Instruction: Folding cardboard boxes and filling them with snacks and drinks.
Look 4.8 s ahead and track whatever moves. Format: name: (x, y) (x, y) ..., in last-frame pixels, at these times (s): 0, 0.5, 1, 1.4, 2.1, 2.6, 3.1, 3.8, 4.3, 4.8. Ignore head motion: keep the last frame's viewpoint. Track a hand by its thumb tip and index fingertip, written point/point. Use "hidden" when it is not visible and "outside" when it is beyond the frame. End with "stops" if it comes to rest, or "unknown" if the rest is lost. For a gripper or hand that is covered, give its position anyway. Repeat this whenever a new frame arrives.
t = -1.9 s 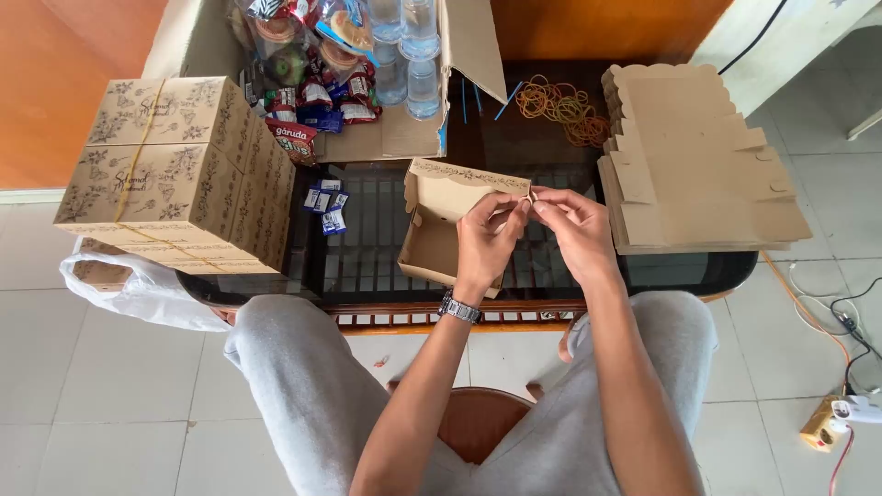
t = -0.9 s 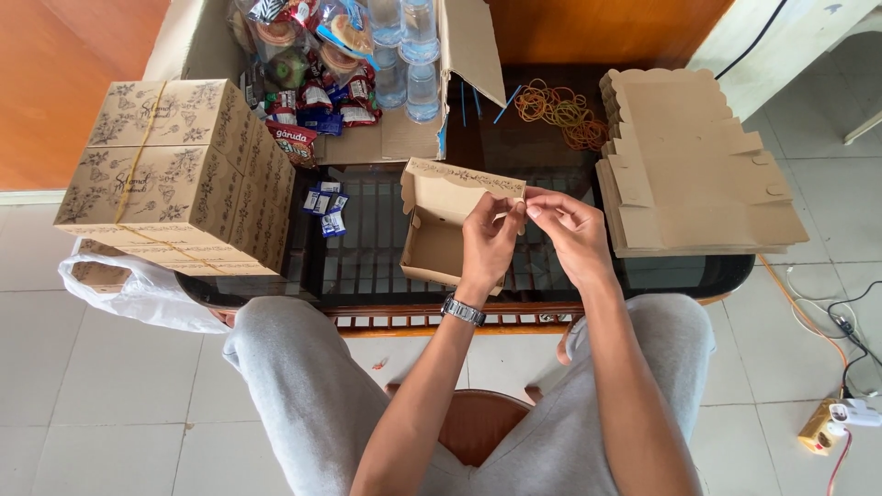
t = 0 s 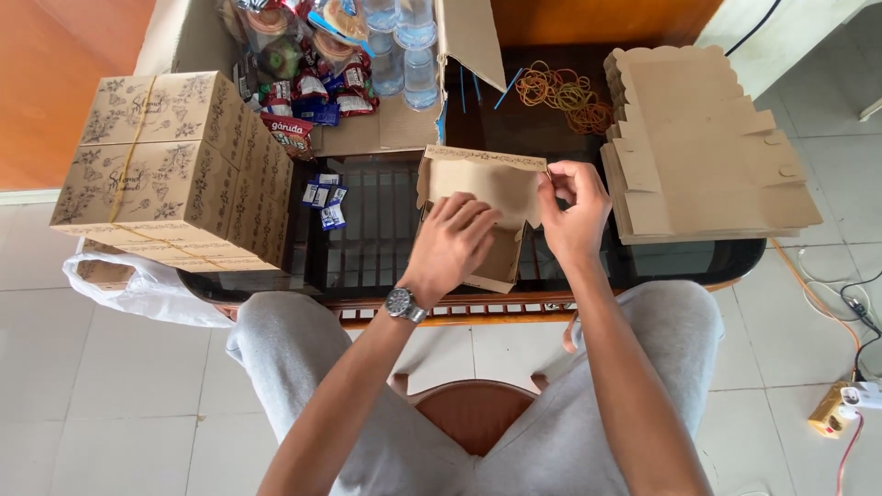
small brown cardboard snack box: (480, 214) (471, 213) (476, 214) (475, 216) (478, 232) (480, 233) (475, 233) (494, 212) (482, 188) (482, 188)
red Garuda Pilus snack packet: (289, 134) (289, 134) (289, 134) (289, 134) (289, 134) (289, 134) (289, 134) (273, 121) (358, 109) (473, 248)
left hand: (490, 223)/(500, 215) (434, 220)/(441, 204) (448, 226)/(447, 210) (458, 220)/(459, 216) (472, 218)/(476, 212) (455, 219)/(458, 217) (441, 215)/(437, 218) (318, 161)/(327, 133) (367, 120)/(367, 108) (485, 243)/(475, 195)
right hand: (546, 175)/(555, 168) (531, 184)/(548, 161) (528, 201)/(529, 186) (497, 220)/(493, 211) (492, 220)/(484, 215) (516, 217)/(509, 214) (527, 215)/(522, 209) (543, 201)/(536, 195) (547, 181)/(560, 159) (484, 240)/(480, 217)

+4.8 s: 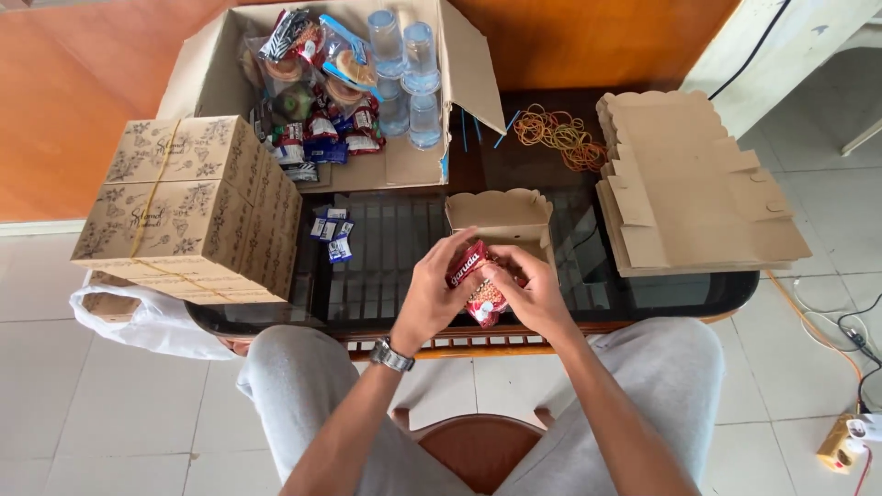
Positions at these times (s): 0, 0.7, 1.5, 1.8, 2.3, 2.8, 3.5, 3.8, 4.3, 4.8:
small brown cardboard snack box: (504, 231) (504, 231) (504, 231) (504, 231) (504, 231) (504, 231) (504, 231) (504, 231) (482, 240) (483, 238)
red Garuda Pilus snack packet: (478, 282) (480, 275) (480, 269) (476, 269) (489, 257) (488, 257) (486, 242) (479, 251) (479, 259) (477, 262)
left hand: (488, 276)/(478, 230) (467, 262)/(474, 269) (460, 254)/(470, 239) (448, 255)/(453, 235) (481, 272)/(464, 218) (485, 294)/(485, 237) (466, 269)/(457, 192) (445, 257)/(440, 224) (450, 260)/(447, 235) (452, 262)/(448, 236)
right hand: (487, 273)/(482, 251) (503, 254)/(494, 253) (501, 249)/(494, 227) (499, 251)/(498, 226) (493, 266)/(511, 213) (494, 298)/(509, 215) (496, 255)/(505, 205) (489, 265)/(490, 221) (488, 267)/(485, 242) (487, 267)/(489, 257)

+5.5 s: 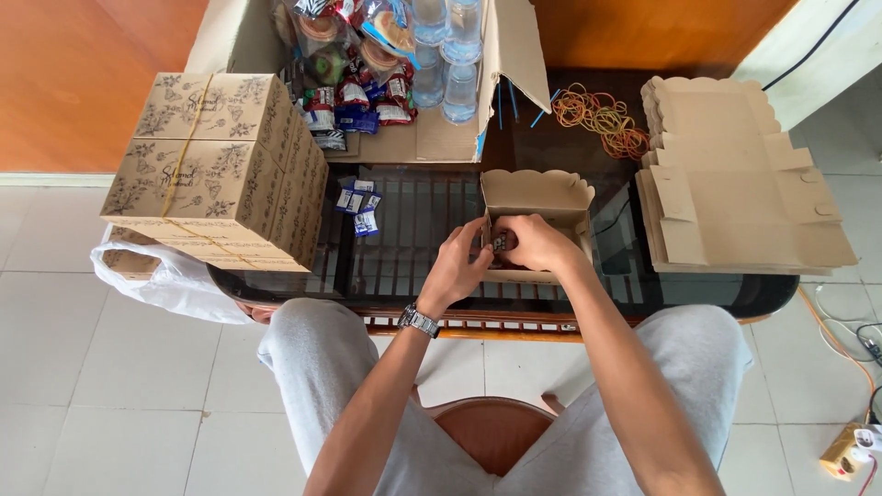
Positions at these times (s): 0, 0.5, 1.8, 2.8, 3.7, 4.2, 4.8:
red Garuda Pilus snack packet: (502, 242) (503, 247) (525, 234) stops
black-and-white striped TOP wafer packet: (328, 139) (328, 139) (476, 155) (531, 214) (504, 235) stops
left hand: (485, 246)/(482, 218) (459, 210)/(457, 201) (459, 154)/(472, 124) (484, 192)/(487, 182) (493, 219)/(490, 221) (493, 219)/(489, 220) (407, 178)/(408, 161)
right hand: (499, 250)/(492, 235) (504, 242)/(501, 230) (554, 216)/(551, 198) (529, 244)/(537, 223) (507, 256)/(515, 230) (508, 243)/(514, 228) (529, 241)/(527, 233)

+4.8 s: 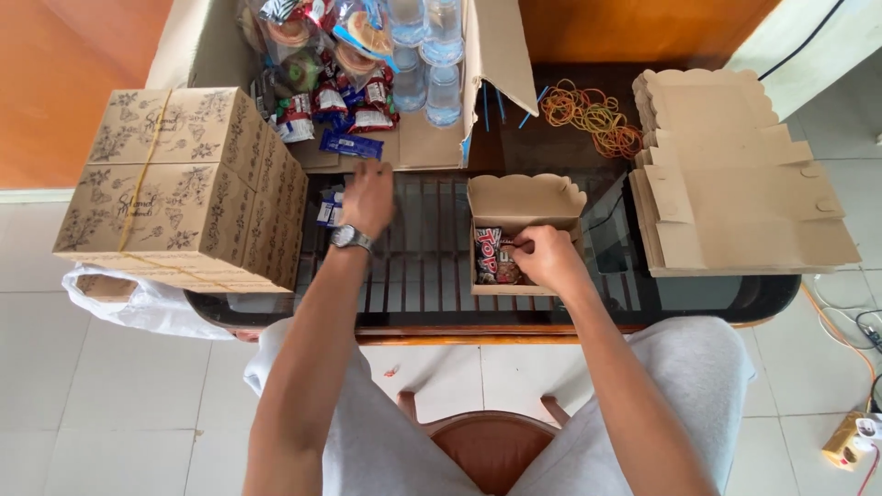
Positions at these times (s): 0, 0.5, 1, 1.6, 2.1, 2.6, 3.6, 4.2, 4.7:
small brown cardboard snack box: (525, 231) (525, 231) (525, 231) (525, 231) (519, 233) (518, 231) (519, 231) (522, 232) (546, 241)
blue wafer packet: (351, 145) (356, 151) (418, 142) (512, 241) (512, 244) (507, 257) stops
left hand: (385, 189)/(385, 170) (358, 169)/(372, 145) (415, 161)/(415, 143) (495, 200)/(498, 212) (473, 221)/(464, 210) (478, 246)/(452, 219) (486, 251)/(452, 214) (484, 250)/(457, 216) (467, 180)/(441, 185)
right hand: (513, 253)/(511, 244) (506, 254)/(504, 243) (515, 228)/(506, 215) (505, 242)/(503, 220) (511, 254)/(518, 235) (512, 265)/(522, 231) (509, 265)/(507, 239) (507, 264)/(502, 237) (506, 251)/(516, 235)

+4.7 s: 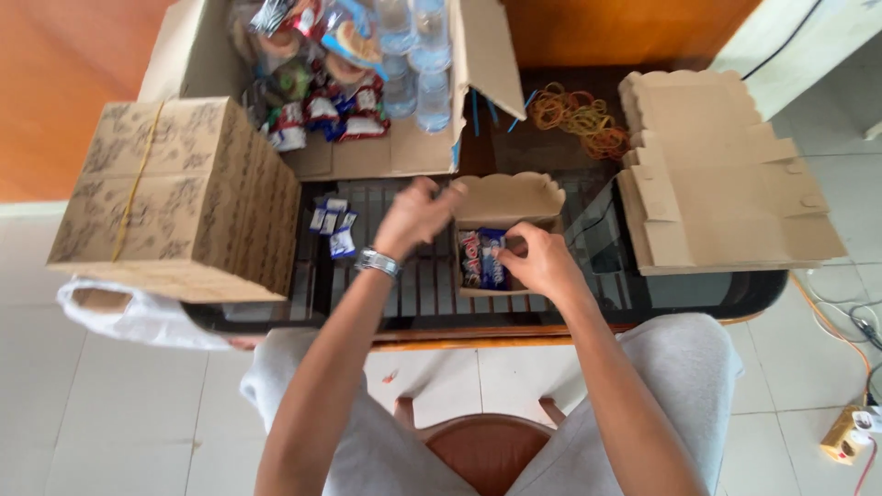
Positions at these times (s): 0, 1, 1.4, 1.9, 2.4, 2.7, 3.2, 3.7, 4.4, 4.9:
blue wafer packet: (492, 258) (499, 278) stops
vanilla pastry in clear and blue wrapper: (353, 41) (420, 135) (496, 223) (503, 221) (511, 239) (496, 249) (493, 250) (492, 227) (499, 226) (514, 240)
left hand: (458, 185)/(432, 190) (390, 131)/(395, 122) (452, 193)/(433, 178) (457, 205)/(452, 186) (480, 221)/(466, 211) (465, 223)/(444, 212) (463, 235)/(449, 215) (470, 221)/(452, 197) (480, 222)/(461, 204) (464, 257)/(473, 256)
right hand: (497, 254)/(507, 238) (502, 216)/(514, 196) (515, 209)/(508, 216) (516, 221)/(525, 195) (517, 235)/(530, 208) (501, 239)/(535, 216) (498, 244)/(520, 226) (507, 215)/(523, 196) (509, 232)/(527, 192) (523, 222)/(543, 199)

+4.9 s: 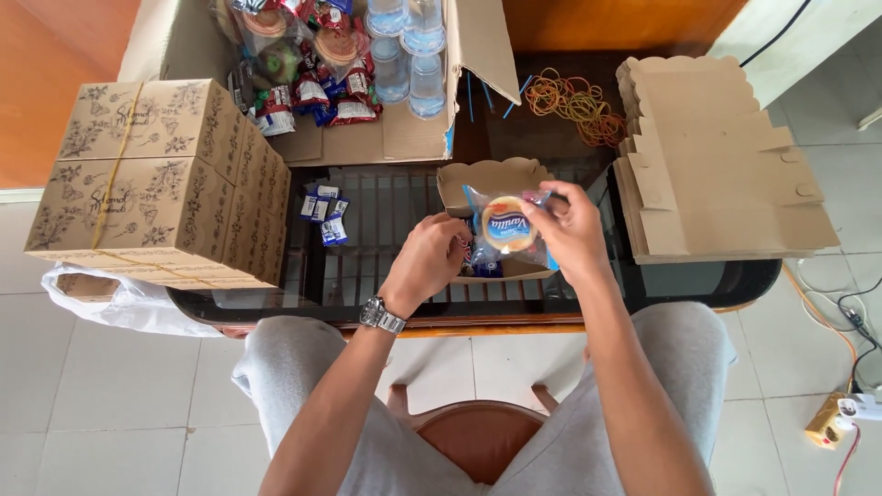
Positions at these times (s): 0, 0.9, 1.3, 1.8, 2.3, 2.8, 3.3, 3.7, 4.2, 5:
vanilla pastry in clear and blue wrapper: (509, 226) (484, 239) (481, 242) (482, 241) (481, 242) (490, 250) (481, 241) (478, 240) (481, 249) (481, 249)
small blue and white candy sachet: (333, 231) (333, 231) (350, 229) (369, 227) (386, 225) (481, 241) hidden hidden hidden (471, 235)
left hand: (458, 243)/(467, 242) (460, 228)/(453, 223) (347, 221)/(338, 202) (344, 230)/(334, 217) (391, 228)/(383, 225) (496, 243)/(475, 236) (522, 284)/(517, 244) (521, 285)/(509, 246) (485, 229)/(486, 192) (406, 155)/(405, 148)
right hand: (519, 207)/(539, 184) (476, 234)/(495, 217) (476, 239)/(503, 217) (481, 241)/(508, 217) (478, 241)/(507, 217) (506, 227)/(500, 217) (519, 214)/(509, 211) (512, 224)/(508, 221) (545, 195)/(541, 189) (409, 0)/outside

